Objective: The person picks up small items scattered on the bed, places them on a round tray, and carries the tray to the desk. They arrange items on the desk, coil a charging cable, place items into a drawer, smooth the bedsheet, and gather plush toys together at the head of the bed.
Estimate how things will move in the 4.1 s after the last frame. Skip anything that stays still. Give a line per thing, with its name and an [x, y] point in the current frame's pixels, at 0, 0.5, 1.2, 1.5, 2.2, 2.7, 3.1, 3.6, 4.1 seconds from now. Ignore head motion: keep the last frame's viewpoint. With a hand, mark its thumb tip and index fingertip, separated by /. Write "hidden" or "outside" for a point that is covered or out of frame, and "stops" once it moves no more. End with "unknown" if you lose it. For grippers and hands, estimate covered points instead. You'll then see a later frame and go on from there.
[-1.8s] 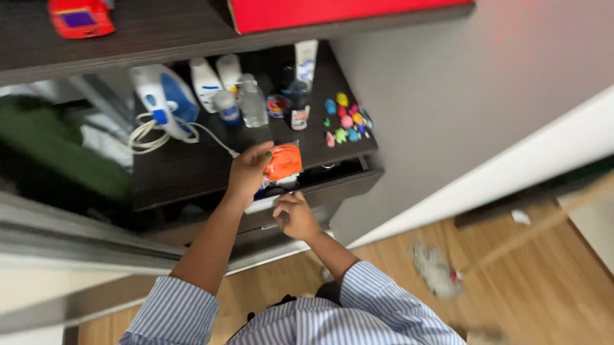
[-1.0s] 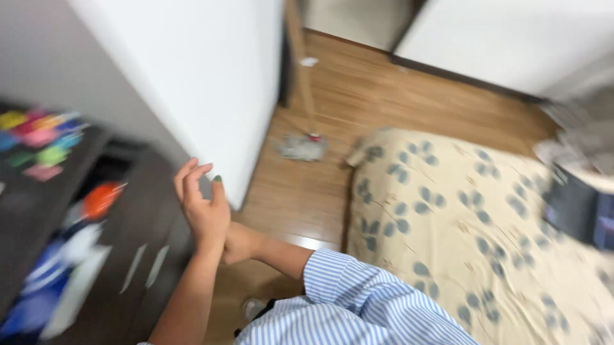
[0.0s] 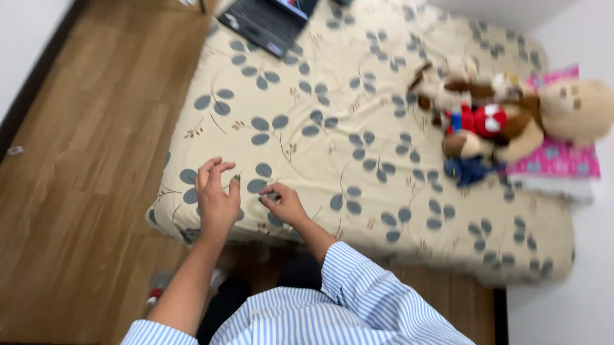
left hand: [234, 181]/[232, 168] [299, 200]/[304, 186] [312, 166]/[304, 149] unknown
right hand: [262, 198]/[260, 192] [334, 226]/[334, 222] [434, 214]/[448, 211] [393, 150]/[407, 149] [446, 238]/[461, 247] [416, 195]/[432, 193] [244, 185]/[251, 172] [285, 176]/[307, 177] [197, 153]/[211, 139]

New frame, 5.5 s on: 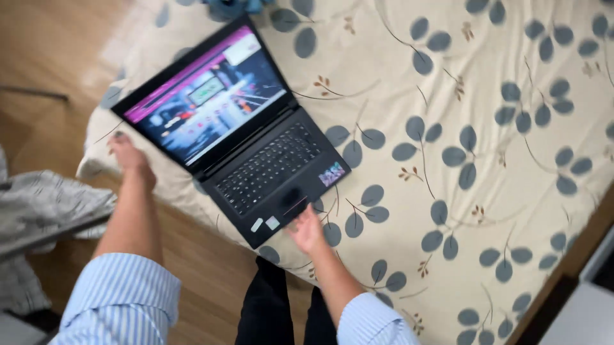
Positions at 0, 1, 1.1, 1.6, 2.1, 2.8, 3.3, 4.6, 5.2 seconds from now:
black laptop: [240, 139] [493, 175] [488, 182] [513, 204] stops
light blue plush toy: [233, 8] [233, 8] [233, 8] [233, 8] [233, 8] [233, 8] [305, 28] [129, 55] [460, 72]
left hand: [125, 138]/[123, 135] [466, 111]/[471, 100] [459, 155]/[467, 143] [296, 204]/[282, 182] [152, 186]/[137, 176] [86, 97]/[82, 98] [280, 44]/[271, 26] [40, 101]/[0, 92] [245, 55]/[218, 21]
right hand: [309, 206]/[299, 208] [501, 243]/[485, 228] [492, 241]/[479, 231] [406, 241]/[423, 222] [198, 268]/[195, 251] [173, 145]/[174, 117] [282, 85]/[330, 74] [151, 69]/[143, 71] [455, 65]/[465, 56]

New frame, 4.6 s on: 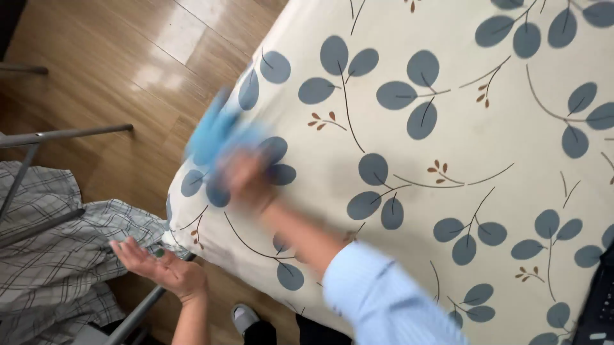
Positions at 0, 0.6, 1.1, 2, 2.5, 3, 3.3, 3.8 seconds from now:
light blue plush toy: [223, 142] outside [419, 41] outside [196, 283] outside [360, 251] outside
left hand: [159, 255]/[120, 247] [348, 135]/[315, 86] [332, 143]/[300, 96] [338, 136]/[299, 89] [281, 136]/[273, 105] [285, 260]/[287, 240] [337, 253]/[344, 236] [292, 310]/[295, 267]
right hand: [249, 163]/[239, 164] outside [464, 112]/[446, 103] [458, 113]/[485, 97] [237, 303]/[236, 278] outside/[247, 344] [349, 301]/[370, 296] outside

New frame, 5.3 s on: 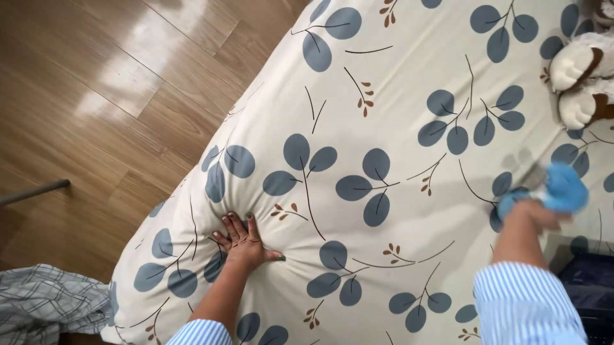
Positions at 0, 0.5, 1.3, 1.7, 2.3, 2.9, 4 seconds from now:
light blue plush toy: [547, 195] [186, 184] outside outside outside outside outside
left hand: [284, 257]/[249, 213] [288, 253]/[260, 213] outside outside outside outside outside
right hand: [569, 214]/[565, 218] [223, 178]/[204, 152] outside outside outside outside outside

